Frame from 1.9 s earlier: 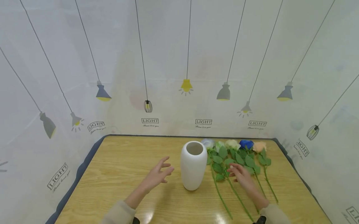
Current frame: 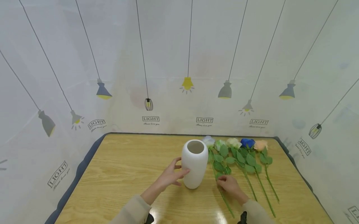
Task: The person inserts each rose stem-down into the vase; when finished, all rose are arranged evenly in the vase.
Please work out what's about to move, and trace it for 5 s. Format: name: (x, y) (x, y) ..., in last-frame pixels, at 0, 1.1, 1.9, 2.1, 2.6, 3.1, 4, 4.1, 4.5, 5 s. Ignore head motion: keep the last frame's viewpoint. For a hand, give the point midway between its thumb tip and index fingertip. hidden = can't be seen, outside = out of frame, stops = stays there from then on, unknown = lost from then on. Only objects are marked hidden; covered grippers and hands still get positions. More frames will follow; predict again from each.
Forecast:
pale blue rose: (212, 161) (222, 143) (242, 127) (248, 119) (242, 104) (210, 101) (177, 115) (177, 117) (182, 130) (182, 130)
right hand: (216, 177) (218, 160) (225, 138) (227, 130) (217, 127) (201, 137) (195, 146) (195, 147) (199, 145) (213, 146)

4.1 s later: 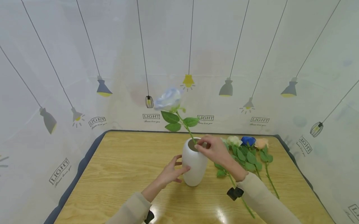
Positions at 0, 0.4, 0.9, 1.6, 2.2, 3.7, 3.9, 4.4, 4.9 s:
pale blue rose: (178, 114) (183, 128) stops
pale green rose: (227, 171) (227, 171) (227, 171) (227, 171) (227, 171) (227, 153) (227, 147) (235, 135) (246, 126)
right hand: (196, 145) (200, 143) (214, 144) (224, 165) (227, 170) (226, 161) (225, 157) (228, 147) (234, 135)

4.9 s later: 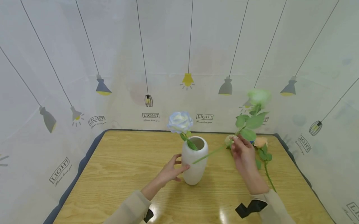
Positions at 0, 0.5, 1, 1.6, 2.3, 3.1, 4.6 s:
pale green rose: (245, 126) (257, 116) (263, 107) (220, 106) (196, 110) (192, 116) (192, 116)
right hand: (233, 134) (238, 124) (238, 118) (209, 130) (200, 142) (213, 139) (244, 163)

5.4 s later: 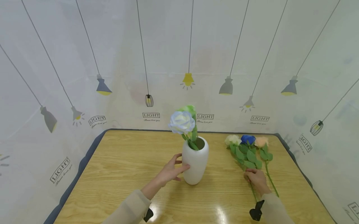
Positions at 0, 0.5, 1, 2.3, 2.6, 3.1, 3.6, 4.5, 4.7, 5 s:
cream white rose: (241, 160) (242, 157) (238, 149) (248, 128) (256, 118) (243, 103) (218, 103) (205, 127) stops
right hand: (243, 169) (241, 165) (235, 158) (234, 138) (236, 129) (219, 126) (206, 132) (202, 142) (206, 142) (221, 142)

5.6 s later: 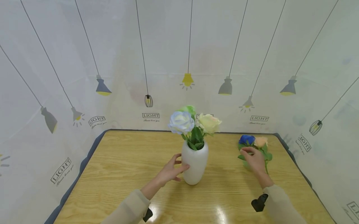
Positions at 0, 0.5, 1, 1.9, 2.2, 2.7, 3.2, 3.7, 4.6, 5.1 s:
dark blue rose: (247, 142) (247, 142) (247, 142) (250, 160) (249, 158) (247, 151) (243, 139) (241, 127) (256, 103) (254, 91)
right hand: (238, 148) (249, 155) (254, 164) (253, 172) (250, 170) (243, 160) (237, 151) (232, 144) (233, 123) (226, 117)

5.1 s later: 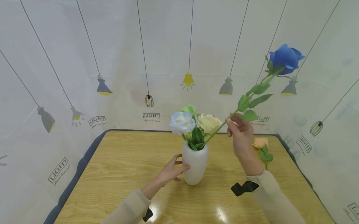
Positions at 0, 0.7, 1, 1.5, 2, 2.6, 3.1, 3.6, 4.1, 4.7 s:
dark blue rose: (255, 91) (207, 101) (198, 109) (201, 111) (206, 111) (198, 113) (195, 115) (195, 115) (195, 120) (197, 121)
right hand: (227, 117) (203, 135) (201, 141) (205, 142) (222, 119) (201, 113) (195, 118) (195, 117) (198, 124) (201, 124)

